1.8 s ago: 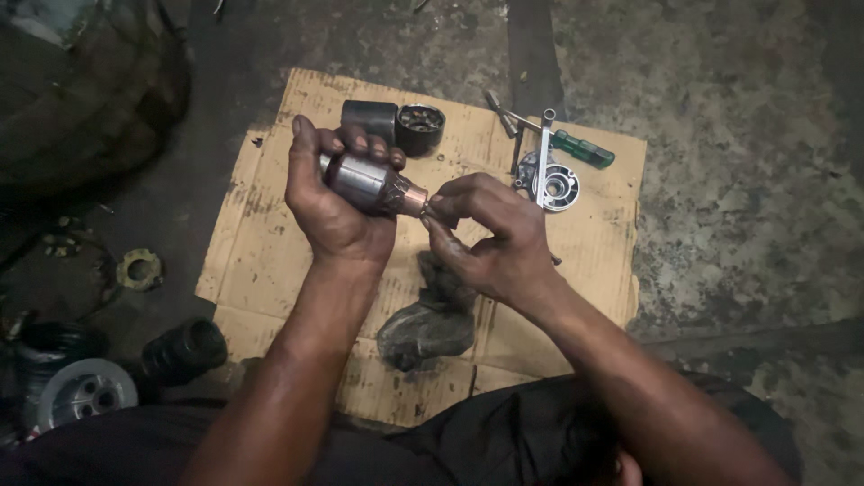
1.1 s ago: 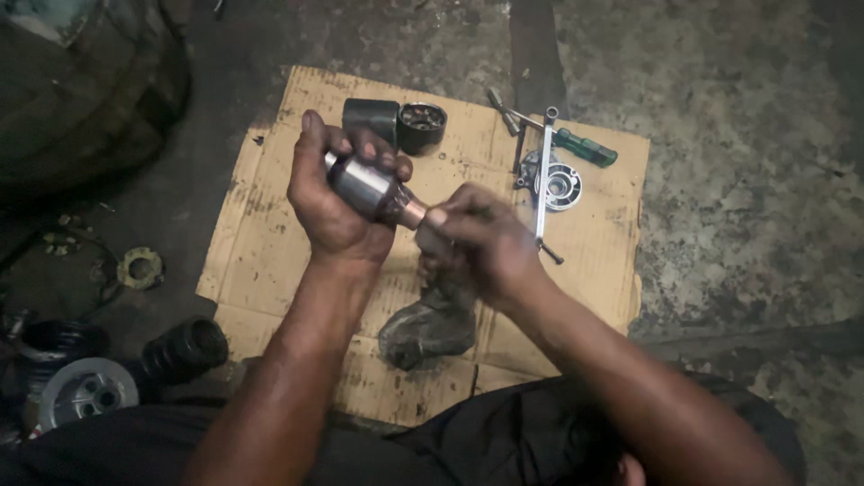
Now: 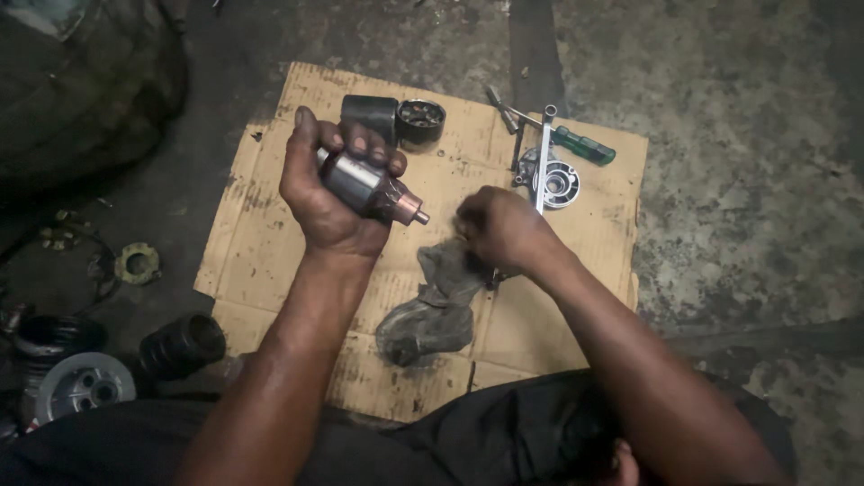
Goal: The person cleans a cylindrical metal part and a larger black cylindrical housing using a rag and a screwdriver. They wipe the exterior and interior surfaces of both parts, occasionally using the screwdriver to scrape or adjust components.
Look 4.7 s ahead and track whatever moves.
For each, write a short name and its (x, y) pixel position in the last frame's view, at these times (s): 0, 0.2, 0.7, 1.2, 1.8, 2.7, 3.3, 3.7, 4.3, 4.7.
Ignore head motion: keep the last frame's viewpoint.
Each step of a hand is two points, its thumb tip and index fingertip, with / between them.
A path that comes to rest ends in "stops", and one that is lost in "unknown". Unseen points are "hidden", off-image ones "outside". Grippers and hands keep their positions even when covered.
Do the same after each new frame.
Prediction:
metal motor armature with copper end: (363, 186) (357, 184) (343, 173) (347, 175) (440, 238) (376, 188) (437, 266) (374, 210) (439, 222) (433, 189)
dirty grey rag: (432, 311) (429, 313) (407, 243) (506, 213) (457, 258) (441, 244) (461, 324) (490, 232) (473, 203) (422, 287)
dark sandpaper strip: (464, 227) (463, 231) (458, 242) (452, 256) stops
left hand: (294, 113)/(332, 147) (280, 113)/(322, 147) (261, 113)/(302, 134) (259, 111)/(306, 135) (392, 165)/(425, 215) (297, 120)/(340, 155) (419, 186)/(421, 246) (311, 130)/(331, 187) (391, 150)/(415, 191) (462, 175)/(452, 153)
right hand: (467, 228)/(463, 216) (445, 262)/(454, 229) (463, 232)/(460, 224) (540, 133)/(536, 145) (439, 254)/(449, 221) (438, 251)/(424, 178) (468, 308)/(428, 264) (484, 193)/(484, 182) (437, 248)/(447, 207) (448, 248)/(447, 231)

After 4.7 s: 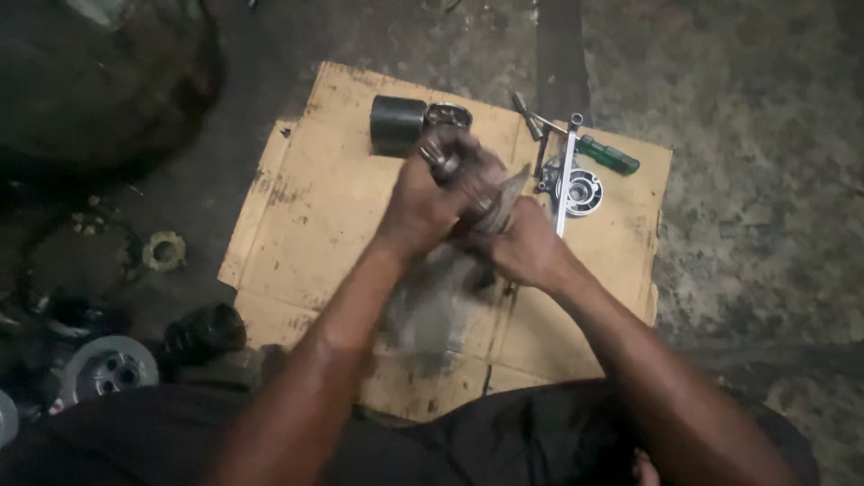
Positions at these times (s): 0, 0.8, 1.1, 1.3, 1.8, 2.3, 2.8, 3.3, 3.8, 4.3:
metal motor armature with copper end: (463, 186) (398, 159) (434, 196) (431, 195) (429, 172) (447, 166) (439, 165) stops
dirty grey rag: (445, 283) (415, 326) (423, 344) stops
small green-handled screwdriver: (529, 271) (529, 271) (517, 268) (516, 246) (514, 178) (512, 183) (501, 199) (498, 199) (512, 193) (508, 195)
left hand: (494, 173)/(483, 152) (382, 129)/(383, 106) (407, 137)/(438, 151) (401, 142)/(442, 152) (398, 136)/(432, 131) (413, 130)/(455, 129) (408, 128)/(456, 135) (408, 129)/(448, 130) (410, 122)/(449, 122) (406, 123)/(455, 131)
right hand: (469, 247)/(467, 230) (446, 397)/(433, 368) (530, 281)/(528, 261) (526, 248)/(537, 241) (519, 160)/(507, 167) (480, 189)/(527, 159) (473, 203)/(513, 179) (467, 209)/(503, 185) (477, 200)/(520, 178) (478, 198)/(517, 178)

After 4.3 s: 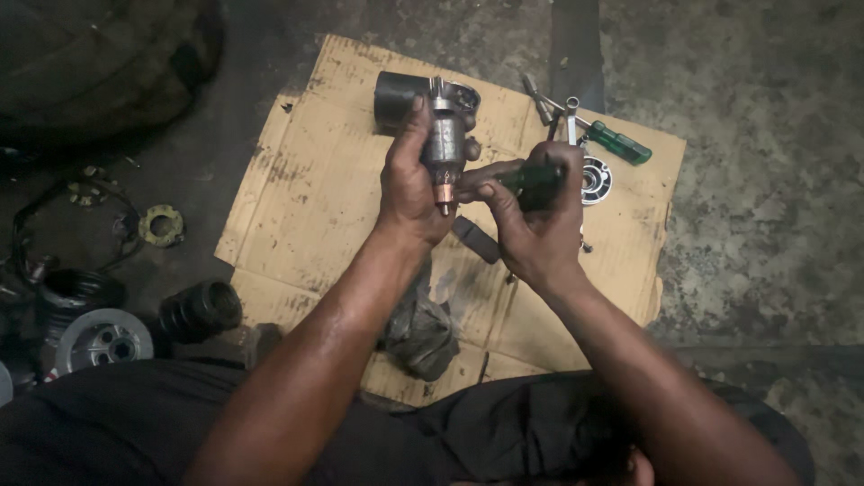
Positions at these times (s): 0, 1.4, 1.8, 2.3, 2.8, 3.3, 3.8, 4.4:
left hand: (412, 102)/(463, 113) (404, 106)/(450, 95) (406, 106)/(449, 94) (406, 106)/(456, 115) (407, 105)/(460, 107) (413, 105)/(465, 119) (414, 107)/(466, 124) (403, 106)/(455, 105)
right hand: (485, 183)/(526, 164) (482, 174)/(534, 148) (485, 176)/(536, 158) (475, 187)/(518, 165) (484, 176)/(533, 155) (481, 186)/(526, 165) (474, 196)/(518, 176) (487, 187)/(537, 161)

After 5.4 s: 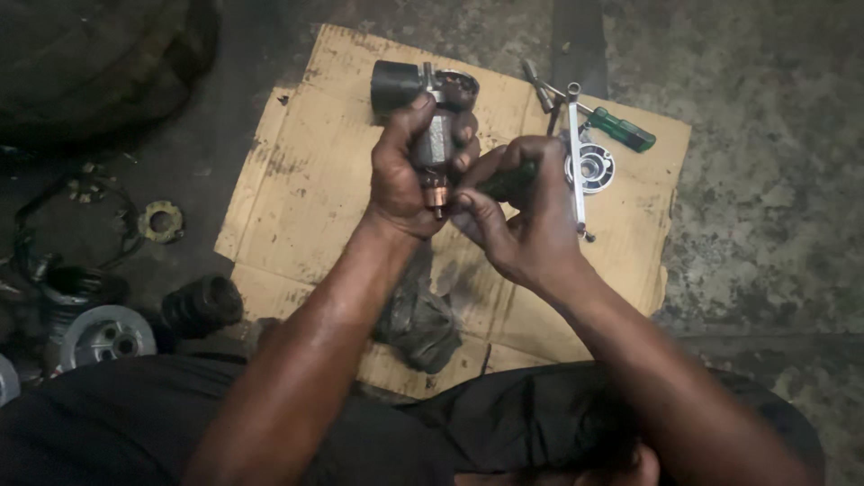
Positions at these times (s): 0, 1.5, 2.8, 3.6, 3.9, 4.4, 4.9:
small green-handled screwdriver: (499, 184) (522, 173) (500, 190) (510, 188) (511, 188) (506, 193) (506, 196)
left hand: (416, 96)/(459, 95) (402, 96)/(456, 98) (408, 100)/(455, 101) (376, 104)/(451, 92) (379, 107)/(448, 96) (383, 111)/(451, 120) (391, 112)/(457, 123)
right hand: (469, 190)/(509, 162) (484, 180)/(537, 167) (461, 197)/(506, 168) (472, 195)/(528, 173) (475, 195)/(531, 177) (468, 199)/(521, 176) (468, 203)/(521, 176)

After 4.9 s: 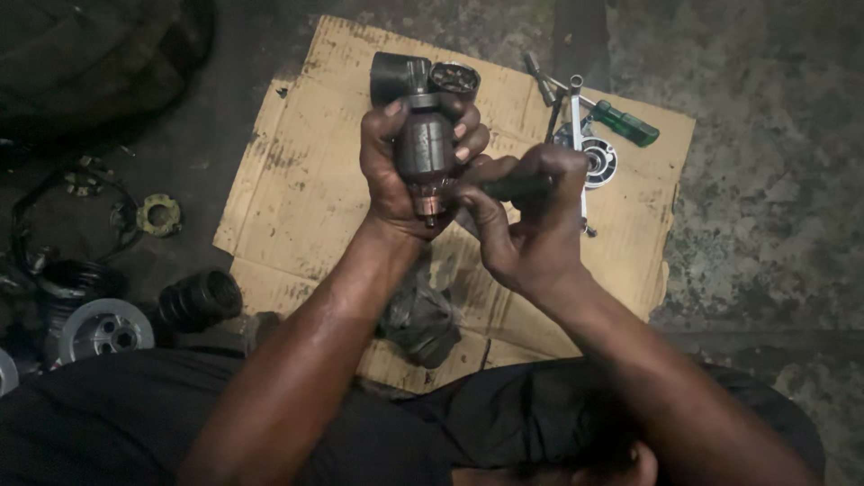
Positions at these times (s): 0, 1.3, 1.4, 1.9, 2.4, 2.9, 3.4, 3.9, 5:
metal motor armature with copper end: (427, 146) (435, 123) (434, 124) (438, 128) (433, 129) (432, 131) (431, 135) (389, 112) (462, 171)
dirty grey rag: (419, 317) (419, 317) (419, 317) (419, 317) (419, 317) (419, 317) (419, 317) (419, 317) (513, 168)
small green-handled screwdriver: (506, 189) (518, 160) (518, 161) (517, 167) (517, 158) (514, 160) (497, 177) hidden (429, 276)
left hand: (390, 103)/(457, 115) (377, 78)/(463, 93) (376, 82)/(451, 78) (383, 82)/(458, 87) (386, 80)/(462, 90) (399, 79)/(458, 64) (400, 84)/(459, 71) (333, 63)/(403, 49) (408, 98)/(449, 128)
right hand: (467, 196)/(521, 169) (484, 163)/(540, 149) (485, 165)/(540, 147) (480, 169)/(536, 155) (491, 160)/(538, 137) (479, 164)/(534, 148) (462, 184)/(503, 150) (466, 246)/(458, 189) (538, 139)/(510, 131)

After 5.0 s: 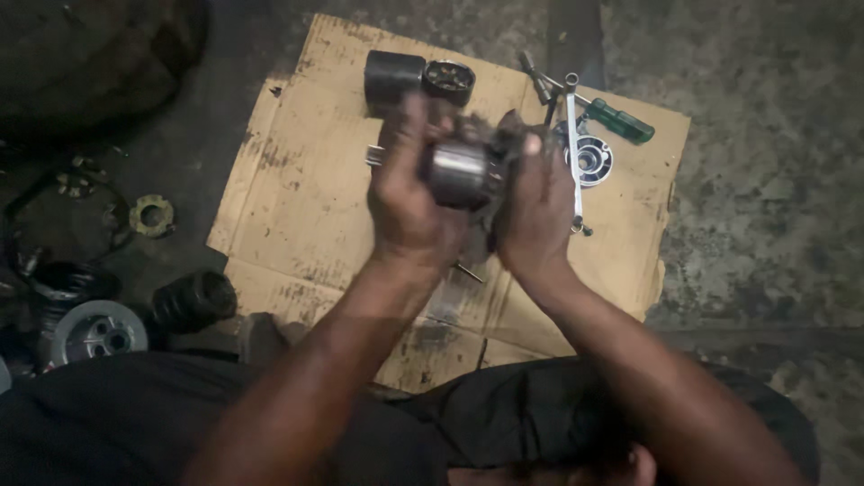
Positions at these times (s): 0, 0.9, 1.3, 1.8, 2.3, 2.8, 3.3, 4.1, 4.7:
metal motor armature with copper end: (455, 173) (468, 190) (453, 279) (377, 162) (429, 179) (394, 162) (403, 149) stops
dirty grey rag: (506, 169) (487, 201) (507, 369) (547, 168) (478, 259) (450, 286) stops
left hand: (400, 100)/(441, 129) (453, 123)/(469, 156) (440, 202)/(442, 260) (311, 77)/(337, 121) (378, 94)/(405, 142) (332, 71)/(369, 128) (343, 65)/(376, 106) (339, 86)/(374, 109) (331, 82)/(367, 107)
right hand: (531, 140)/(504, 132) (460, 220)/(487, 179) (464, 315)/(452, 298) (561, 146)/(527, 124) (464, 176)/(445, 176) (459, 189)/(440, 169) (467, 181)/(447, 171) (450, 188)/(463, 156) (486, 173)/(489, 155)

